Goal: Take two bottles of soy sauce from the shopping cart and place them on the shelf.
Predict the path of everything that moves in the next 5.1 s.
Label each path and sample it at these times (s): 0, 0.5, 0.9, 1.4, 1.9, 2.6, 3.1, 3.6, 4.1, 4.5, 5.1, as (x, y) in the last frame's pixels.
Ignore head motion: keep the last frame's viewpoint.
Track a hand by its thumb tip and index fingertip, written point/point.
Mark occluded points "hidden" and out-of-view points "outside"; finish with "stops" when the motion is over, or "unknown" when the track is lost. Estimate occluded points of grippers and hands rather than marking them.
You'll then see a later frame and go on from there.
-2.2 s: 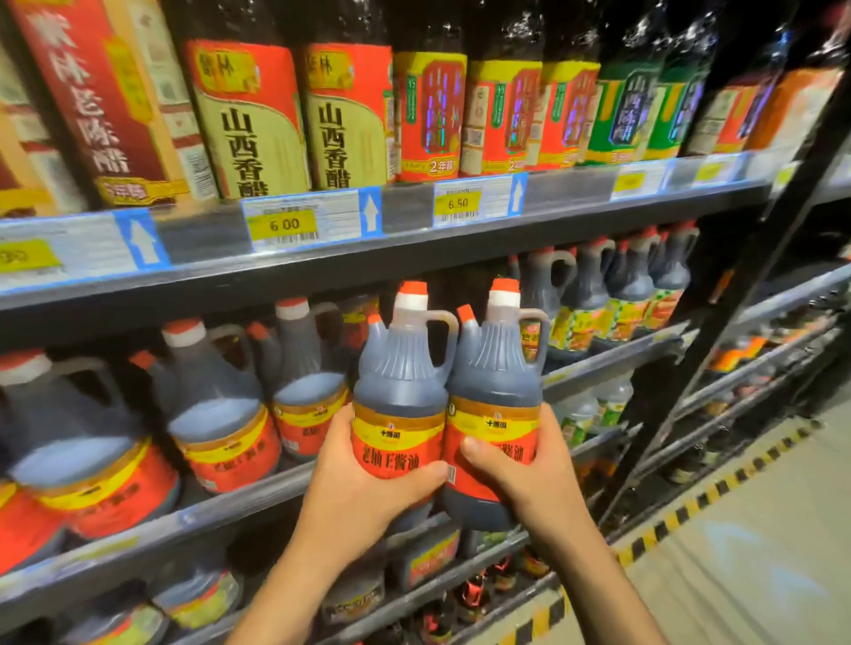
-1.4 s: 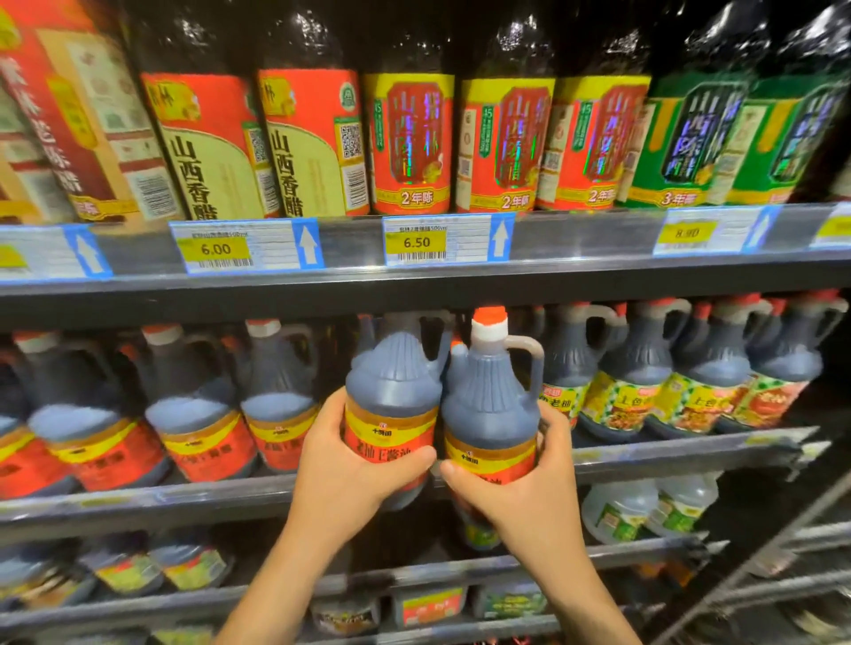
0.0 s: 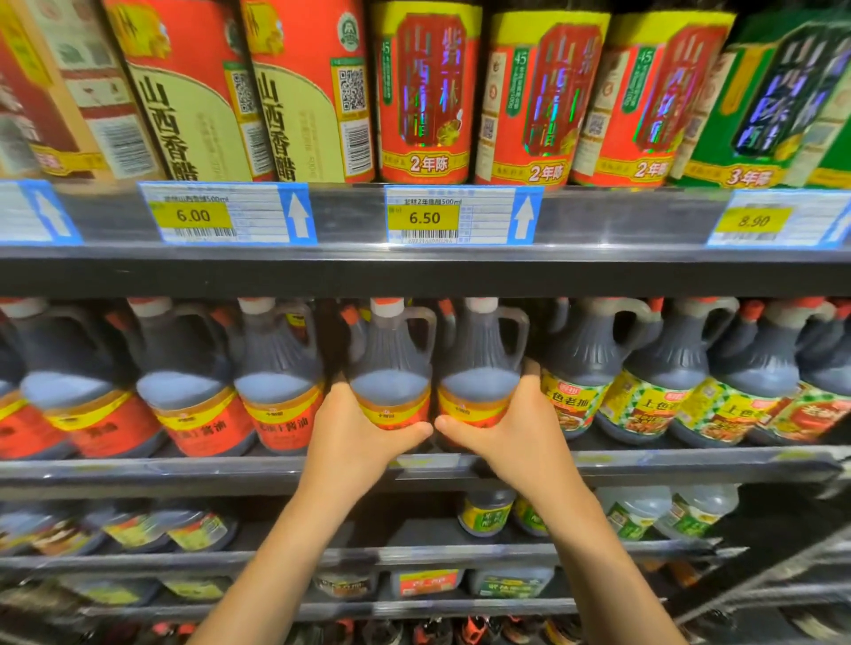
left hand: (425, 428)/(394, 395) (376, 487)/(347, 432) (231, 593)/(240, 517) outside unknown
right hand: (439, 421)/(484, 371) (458, 491)/(503, 433) (314, 576)/(369, 495) outside unknown

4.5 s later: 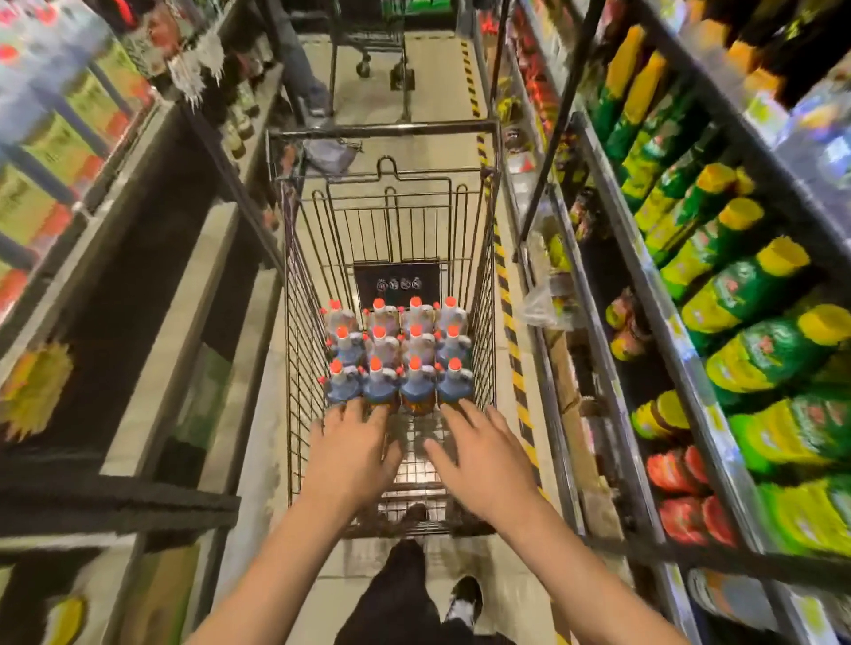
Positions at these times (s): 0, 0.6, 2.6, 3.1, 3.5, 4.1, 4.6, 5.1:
dark sauce jug with orange label: (380, 386) (380, 386) (378, 422) (416, 403) (558, 521) outside hidden hidden
dark sauce jug with orange label: (418, 386) (418, 386) (428, 412) (484, 422) (645, 611) outside hidden hidden
left hand: (397, 444)/(382, 412) (377, 389)/(372, 376) (386, 443)/(373, 405) (434, 425)/(413, 390) (582, 578)/(559, 506) outside unknown
right hand: (430, 438)/(445, 402) (415, 383)/(414, 365) (402, 424)/(424, 408) (454, 422)/(485, 398) (610, 595)/(674, 574) outside unknown

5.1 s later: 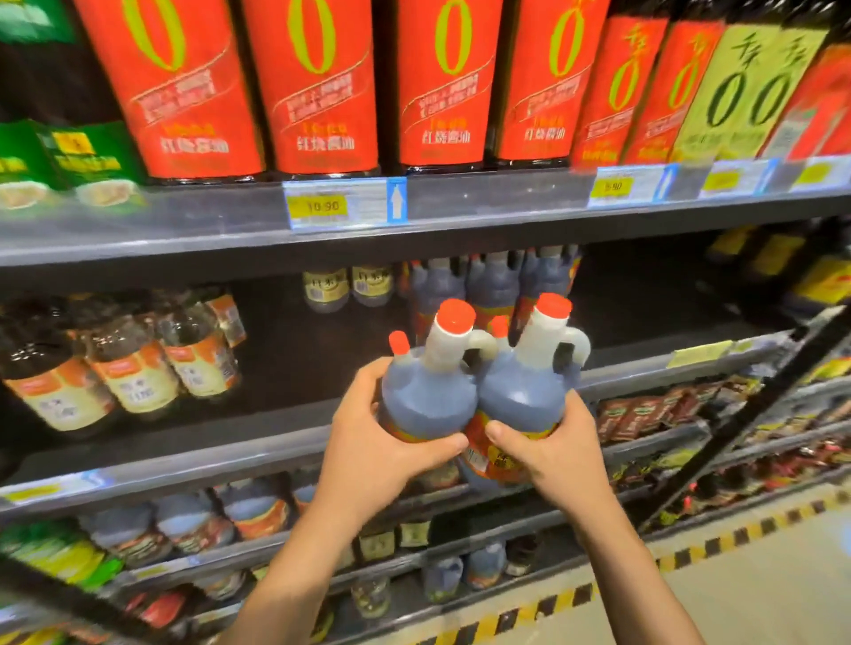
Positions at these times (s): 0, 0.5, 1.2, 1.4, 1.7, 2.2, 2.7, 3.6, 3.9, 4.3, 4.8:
dark sauce jug with orange label: (428, 396) (450, 335) (443, 338) (442, 343) (442, 343) (449, 340) (449, 340) hidden hidden hidden hidden
dark sauce jug with orange label: (519, 399) (529, 328) (505, 330) (506, 330) (506, 330) (513, 329) (513, 329) hidden hidden hidden hidden
left hand: (464, 442)/(413, 363) (477, 377)/(436, 336) (472, 368)/(427, 337) (471, 386)/(415, 349) (468, 392)/(416, 360) (464, 421)/(403, 368) outside unknown
right hand: (493, 431)/(515, 377) (503, 362)/(519, 319) (489, 361)/(520, 324) (488, 372)/(526, 335) (490, 376)/(525, 340) (523, 402)/(526, 365) (503, 618)/(474, 571) unknown

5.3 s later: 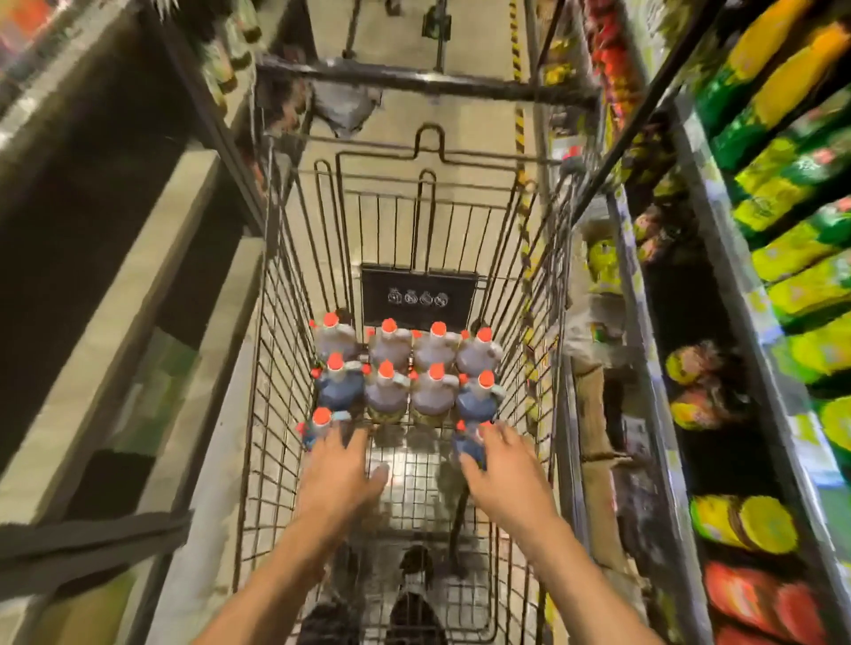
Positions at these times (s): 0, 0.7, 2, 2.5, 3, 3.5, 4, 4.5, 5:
dark sauce jug with orange label: (326, 432) (363, 452) (373, 459) (279, 463) outside hidden hidden hidden hidden
dark sauce jug with orange label: (472, 443) (437, 466) (437, 478) (402, 469) (295, 513) outside hidden hidden hidden
left hand: (387, 467)/(363, 439) (364, 455)/(373, 445) (378, 509)/(362, 450) (282, 526)/(259, 455) unknown
right hand: (464, 451)/(479, 426) (435, 463)/(433, 434) (394, 504)/(433, 466) (298, 552)/(378, 457) unknown

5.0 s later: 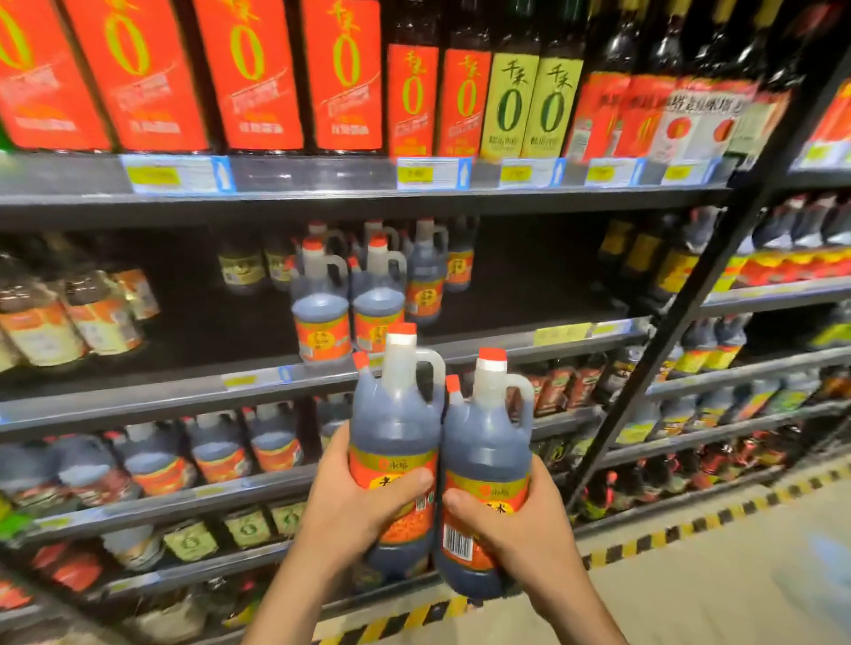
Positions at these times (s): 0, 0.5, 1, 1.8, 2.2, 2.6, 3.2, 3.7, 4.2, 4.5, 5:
dark sauce jug with orange label: (396, 452) (466, 311) (488, 279) (479, 279) (472, 280) (472, 278) (472, 278) hidden hidden hidden hidden
dark sauce jug with orange label: (484, 476) (530, 356) (524, 313) (505, 321) (496, 320) (497, 326) (497, 326) hidden hidden hidden hidden
left hand: (433, 491)/(393, 428) (495, 343)/(453, 301) (510, 302)/(486, 273) (504, 300)/(463, 272) (487, 295)/(462, 284) (481, 341)/(451, 333) (408, 469)/(362, 478) outside outside outside unknown
right hand: (446, 507)/(478, 448) (508, 351)/(535, 305) (531, 305)/(559, 259) (534, 313)/(550, 284) (528, 310)/(540, 286) (536, 342)/(524, 330) (433, 429)/(404, 423) outside outside outside outside

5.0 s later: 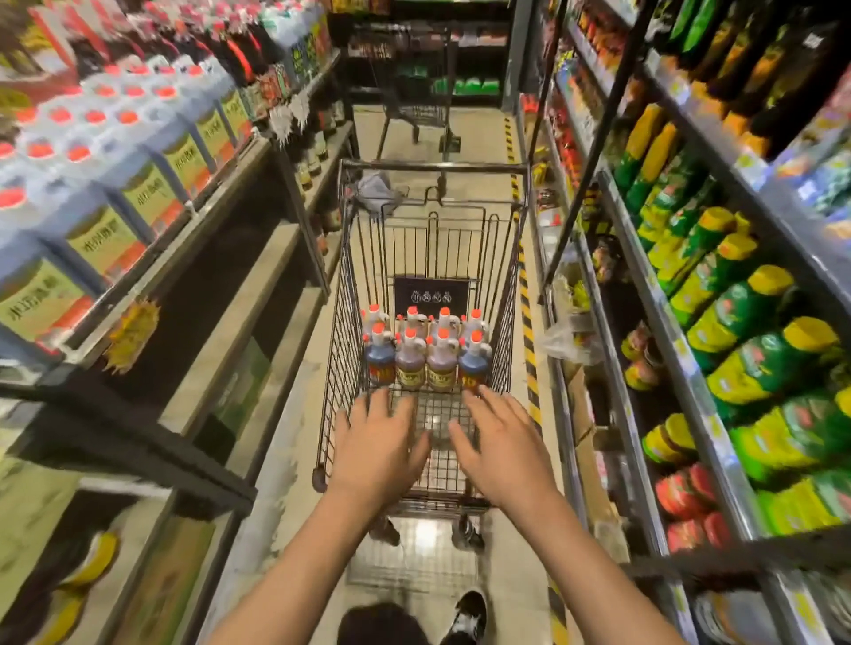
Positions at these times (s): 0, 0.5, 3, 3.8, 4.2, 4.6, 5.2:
dark sauce jug with orange label: (380, 358) (380, 358) (393, 421) (524, 512) outside hidden hidden
dark sauce jug with orange label: (475, 362) (475, 362) (438, 434) (597, 597) outside hidden hidden
left hand: (426, 434)/(406, 399) (399, 360)/(387, 346) (408, 414)/(397, 399) (547, 553)/(540, 507) outside unknown
right hand: (452, 419)/(466, 385) (443, 352)/(457, 341) (415, 430)/(440, 417) (579, 593)/(630, 594) outside unknown

